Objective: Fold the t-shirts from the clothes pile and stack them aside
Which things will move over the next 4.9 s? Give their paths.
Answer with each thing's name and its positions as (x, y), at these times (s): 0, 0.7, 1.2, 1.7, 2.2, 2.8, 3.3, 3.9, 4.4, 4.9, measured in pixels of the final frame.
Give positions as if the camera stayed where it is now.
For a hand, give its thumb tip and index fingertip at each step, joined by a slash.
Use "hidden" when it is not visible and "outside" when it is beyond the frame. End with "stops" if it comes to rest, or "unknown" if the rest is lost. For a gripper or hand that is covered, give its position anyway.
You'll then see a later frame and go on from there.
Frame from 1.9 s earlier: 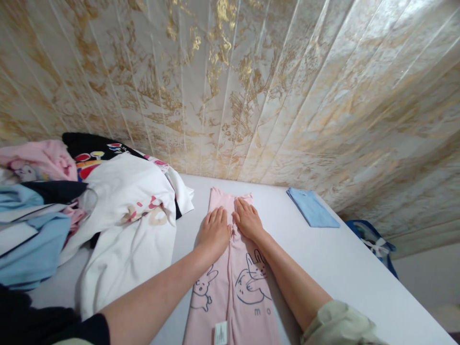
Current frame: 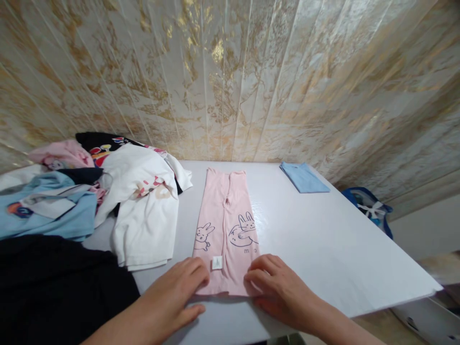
pink t-shirt with bunny print: (226, 226) (227, 208) (228, 205) (228, 187) (227, 193) (226, 193) (226, 192) (226, 194) (235, 192) (233, 194)
left hand: (197, 301)/(206, 290) (206, 233)/(207, 233) (211, 203)/(209, 200) (214, 161)/(213, 159) (209, 171)/(209, 168) (208, 173)/(212, 168) (210, 172)/(207, 169) (214, 167)/(212, 169) (211, 159)/(212, 164) (214, 165)/(218, 170)
right hand: (261, 294)/(250, 285) (257, 232)/(254, 235) (244, 201)/(243, 199) (243, 164)/(243, 161) (244, 173)/(245, 167) (245, 175)/(241, 174) (246, 173)/(247, 170) (219, 173)/(219, 170) (228, 165)/(226, 165) (243, 172)/(243, 172)

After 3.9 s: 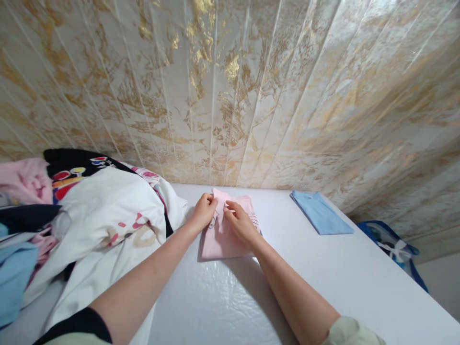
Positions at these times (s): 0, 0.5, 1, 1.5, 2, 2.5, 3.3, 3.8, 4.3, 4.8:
pink t-shirt with bunny print: (229, 228) (241, 230) (237, 229) (234, 239) (232, 240) (227, 243) stops
left hand: (217, 198)/(215, 201) (215, 191)/(215, 197) (218, 198)/(221, 203) (214, 214)/(211, 209) (211, 202)/(212, 202) (211, 203)/(211, 203) (220, 200)/(220, 208) (217, 204)/(218, 206) (215, 203)/(214, 203) (212, 206)/(214, 201)
right hand: (224, 210)/(222, 203) (237, 204)/(234, 202) (253, 207)/(252, 206) (256, 219)/(254, 211) (252, 208)/(248, 201) (219, 206)/(217, 206) (221, 204)/(215, 207) (229, 208)/(220, 203) (227, 208)/(225, 210) (226, 207)/(224, 209)

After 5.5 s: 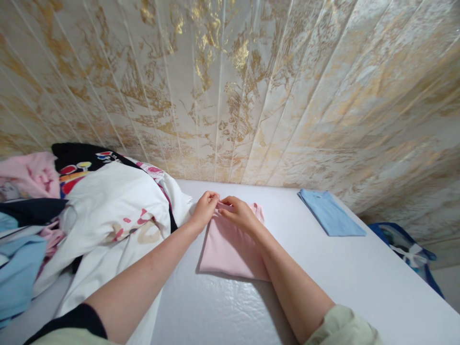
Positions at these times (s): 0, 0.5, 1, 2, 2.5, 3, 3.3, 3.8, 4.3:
pink t-shirt with bunny print: (233, 242) (233, 242) (233, 242) (233, 242) (233, 241) (232, 242) (232, 242) (238, 240) (241, 236)
left hand: (219, 197)/(220, 197) (221, 202)/(221, 203) (226, 205)/(226, 199) (220, 200)/(218, 202) (225, 206)/(222, 203) (217, 207)/(218, 198) (215, 205)/(216, 196) (232, 219)/(232, 215) (233, 218)/(234, 210)
right hand: (223, 210)/(221, 208) (226, 203)/(228, 206) (225, 202)/(226, 207) (225, 202)/(226, 201) (227, 204)/(224, 195) (229, 206)/(225, 200) (231, 206)/(230, 206) (248, 194)/(244, 193) (263, 207)/(260, 201)

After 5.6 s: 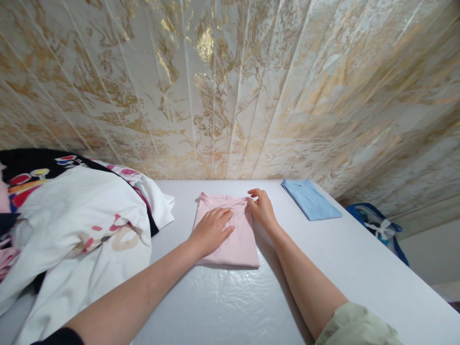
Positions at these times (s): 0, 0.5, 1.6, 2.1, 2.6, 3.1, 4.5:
left hand: (233, 228)/(236, 215) (232, 227)/(236, 216) (232, 226)/(236, 216) (232, 225)/(237, 216) (232, 228)/(233, 213) (230, 224)/(233, 210) (246, 199)/(241, 206)
right hand: (251, 200)/(247, 195) (251, 207)/(244, 204) (255, 202)/(250, 195) (246, 201)/(247, 203) stops

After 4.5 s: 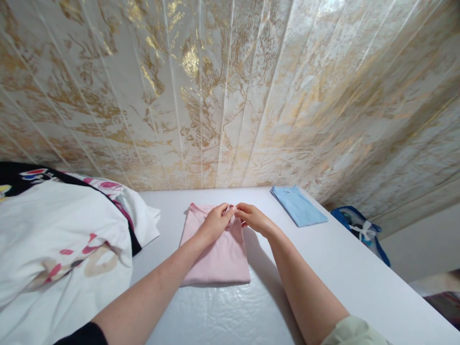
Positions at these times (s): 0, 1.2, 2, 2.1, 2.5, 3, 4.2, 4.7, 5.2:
left hand: (235, 209)/(231, 217) (230, 220)/(231, 211) (233, 227)/(233, 217) (234, 230)/(234, 217) (222, 221)/(222, 218) (209, 215)/(213, 213) (186, 212)/(190, 212) (186, 215)/(185, 218) (187, 216)/(188, 211)
right hand: (232, 212)/(235, 216) (242, 209)/(242, 208) (241, 209)/(235, 206) (237, 211)/(231, 211) (237, 213)/(230, 213) (231, 215)/(227, 214) (212, 232)/(216, 215) (212, 232)/(214, 216) (207, 238)/(202, 221)

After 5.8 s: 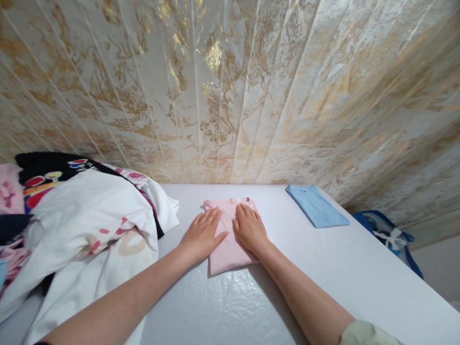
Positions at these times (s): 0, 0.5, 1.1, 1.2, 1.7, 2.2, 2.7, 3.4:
left hand: (225, 233)/(221, 213) (217, 222)/(215, 206) (240, 258)/(243, 234) (242, 263)/(245, 239) (241, 268)/(243, 240) (224, 254)/(238, 246) (244, 268)/(242, 269) (243, 266)/(242, 269)
right hand: (234, 220)/(236, 205) (229, 222)/(230, 208) (245, 211)/(250, 200) (246, 211)/(252, 200) (232, 218)/(231, 206) (250, 208)/(247, 208) (242, 210)/(240, 210) (242, 209)/(241, 211)

